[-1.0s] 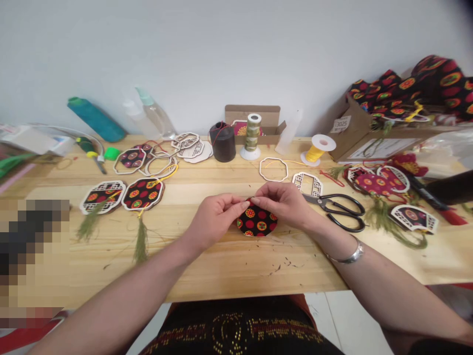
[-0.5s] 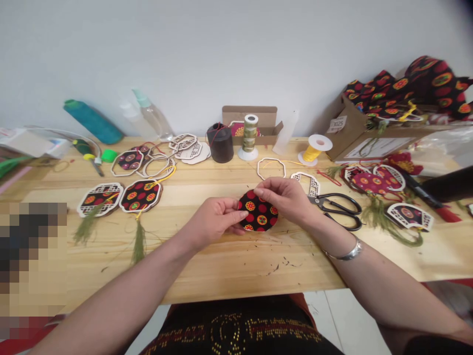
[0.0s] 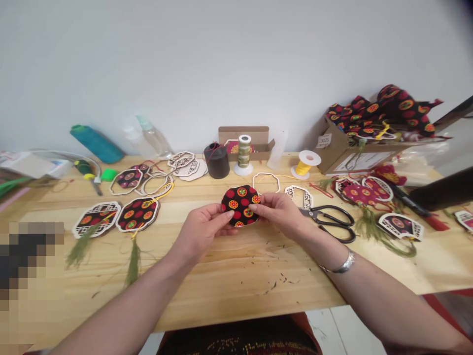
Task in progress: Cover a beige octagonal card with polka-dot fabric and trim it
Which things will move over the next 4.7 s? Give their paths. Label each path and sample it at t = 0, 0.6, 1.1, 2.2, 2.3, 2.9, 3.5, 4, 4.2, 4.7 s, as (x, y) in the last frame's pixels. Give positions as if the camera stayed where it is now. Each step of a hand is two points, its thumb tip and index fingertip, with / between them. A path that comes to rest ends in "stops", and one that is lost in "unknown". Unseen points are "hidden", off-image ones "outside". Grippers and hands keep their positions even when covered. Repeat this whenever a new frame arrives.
octagonal card covered with polka-dot fabric: (241, 206) (261, 179) (253, 188) (249, 224) (249, 226) (249, 225) (246, 218) (242, 214) (239, 209) (239, 207)
left hand: (239, 213)/(239, 211) (225, 199)/(226, 204) (229, 202)/(228, 216) (245, 225)/(233, 191) (247, 226)/(235, 192) (246, 226)/(234, 191) (242, 219)/(228, 190) (238, 215)/(224, 188) (236, 212)/(222, 187) (236, 211)/(221, 186)
right hand: (248, 206)/(251, 211) (267, 182)/(273, 193) (260, 189)/(265, 199) (246, 212)/(248, 193) (243, 218)/(248, 188) (251, 203)/(252, 189) (246, 212)/(256, 180) (270, 186)/(268, 172) (251, 206)/(260, 176) (253, 201)/(258, 177)

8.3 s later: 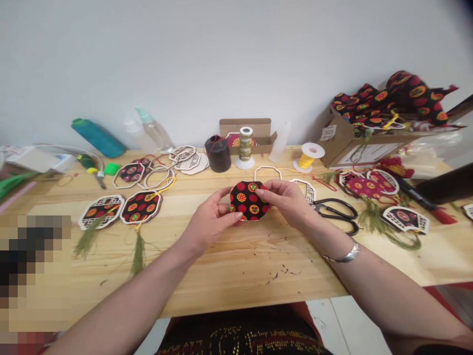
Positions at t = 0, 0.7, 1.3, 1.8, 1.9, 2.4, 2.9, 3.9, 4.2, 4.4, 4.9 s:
octagonal card covered with polka-dot fabric: (250, 201) (248, 205) (247, 208) (246, 209) (246, 211) (247, 210) (254, 198) (239, 202) stops
translucent white glue bottle: (280, 141) (280, 141) (280, 141) (280, 141) (280, 141) (280, 141) (280, 141) (280, 141) (280, 141) (279, 139) (284, 163)
left hand: (245, 212)/(235, 188) (235, 201)/(219, 178) (236, 212)/(224, 178) (241, 215)/(226, 178) (241, 214)/(227, 179) (232, 203)/(218, 177) (222, 192)/(223, 190) (238, 202)/(221, 180) (235, 202)/(220, 181) (236, 202)/(220, 180) (235, 200)/(221, 176)
right hand: (255, 191)/(260, 196) (254, 191)/(251, 199) (251, 205)/(251, 201) (251, 204)/(251, 203) (249, 206)/(249, 205) (252, 204)/(253, 203) (259, 190)/(262, 193) (268, 170)/(268, 161) (269, 150)/(287, 135) (267, 146)/(276, 137) (283, 176)/(299, 129)

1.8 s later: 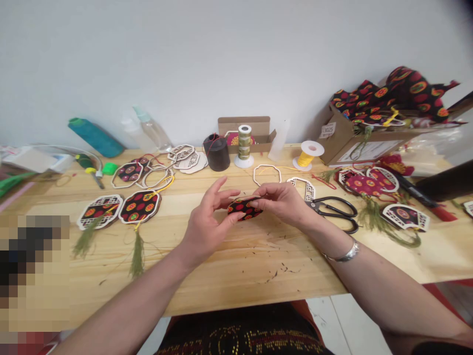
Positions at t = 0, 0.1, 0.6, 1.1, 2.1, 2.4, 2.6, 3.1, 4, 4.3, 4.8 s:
octagonal card covered with polka-dot fabric: (245, 208) (245, 210) (246, 208) (253, 197) (238, 200) (237, 200) (238, 198) (238, 197) (240, 199) (240, 199) (243, 202)
translucent white glue bottle: (279, 139) (279, 139) (279, 139) (279, 139) (279, 139) (279, 139) (278, 137) (282, 161) (289, 176) (317, 170) (321, 175)
left hand: (240, 213)/(225, 177) (240, 213)/(225, 177) (231, 202)/(216, 176) (221, 190)/(222, 189) (236, 201)/(220, 179) (234, 201)/(219, 180) (235, 201)/(219, 179) (234, 199)/(219, 175) (235, 200)/(223, 176) (236, 200)/(225, 177) (239, 203)/(226, 177)
right hand: (249, 203)/(250, 202) (248, 204)/(248, 204) (250, 203)/(252, 202) (258, 189)/(261, 191) (267, 169)/(267, 160) (268, 148)/(287, 133) (266, 144)/(276, 135) (282, 174)/(297, 127) (301, 232)/(290, 151) (356, 231)/(317, 158) (333, 181)/(299, 161)

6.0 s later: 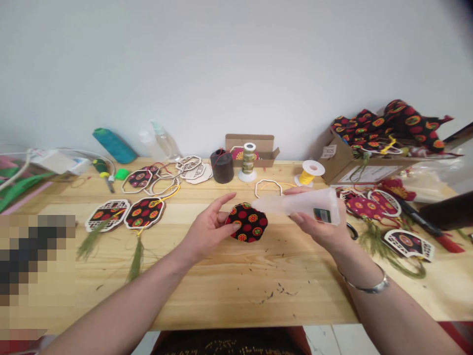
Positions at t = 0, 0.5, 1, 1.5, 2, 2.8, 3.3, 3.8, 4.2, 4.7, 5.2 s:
octagonal card covered with polka-dot fabric: (247, 222) (245, 220) (243, 219) (237, 209) (240, 212) stops
translucent white glue bottle: (299, 205) (295, 211) (292, 215) (286, 210) (295, 209) (290, 215) (289, 231) (301, 208) (288, 222) (281, 231) (284, 230)
left hand: (243, 224)/(234, 193) (242, 221)/(231, 192) (241, 219)/(229, 191) (233, 214)/(219, 186) (238, 214)/(222, 189) (240, 218)/(225, 190) (237, 214)/(220, 187) (239, 216)/(224, 188) stops
right hand: (288, 213)/(289, 197) (282, 221)/(280, 203) (279, 226)/(279, 208) (277, 218)/(273, 208) (281, 218)/(283, 199) (275, 224)/(275, 206) (283, 246)/(273, 231) (285, 214)/(289, 195) (273, 229)/(272, 208) (273, 236)/(265, 217) (276, 230)/(267, 215)

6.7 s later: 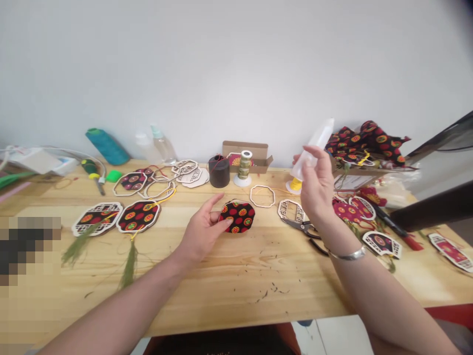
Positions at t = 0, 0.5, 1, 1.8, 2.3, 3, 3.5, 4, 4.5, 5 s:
translucent white glue bottle: (313, 148) (279, 163) (275, 166) stops
left hand: (236, 218)/(222, 194) (233, 218)/(222, 194) (234, 218)/(222, 195) (234, 220)/(227, 197) (237, 220)/(227, 197) (233, 216)/(221, 195) (236, 219)/(225, 198) (231, 213)/(231, 204) (232, 214)/(233, 211) (231, 214)/(232, 212)
right hand: (303, 166)/(309, 141) (268, 171)/(275, 162) (270, 185)/(286, 161) (224, 280)/(222, 234) (229, 273)/(232, 217) (261, 194)/(250, 197) (248, 207)/(252, 213) (246, 211)/(250, 217) (245, 214)/(248, 219) (245, 214)/(248, 221)

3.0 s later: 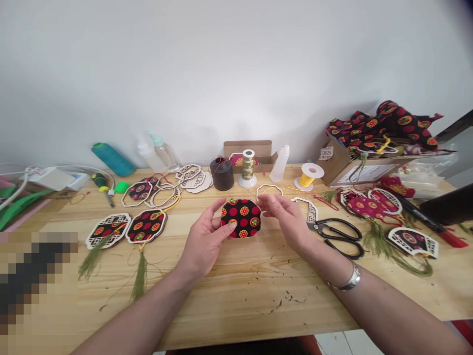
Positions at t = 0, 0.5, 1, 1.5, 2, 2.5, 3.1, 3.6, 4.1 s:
octagonal card covered with polka-dot fabric: (241, 218) (244, 221) (245, 225) (244, 229) (243, 231) (243, 235) (246, 225) (247, 226) (249, 230)
left hand: (238, 221)/(225, 199) (241, 225)/(230, 201) (235, 219)/(235, 208) (236, 219)/(238, 215) (236, 220)/(237, 217) (236, 218)/(237, 218) (240, 223)/(245, 212) (239, 221)/(242, 217) (242, 223)/(245, 221)
right hand: (266, 195)/(255, 199) (253, 211)/(259, 217) (251, 215)/(256, 221) (250, 218)/(254, 224) (251, 219)/(254, 225) (248, 224)/(252, 230) (253, 212)/(258, 218) (262, 200)/(260, 220) (261, 200)/(259, 208)

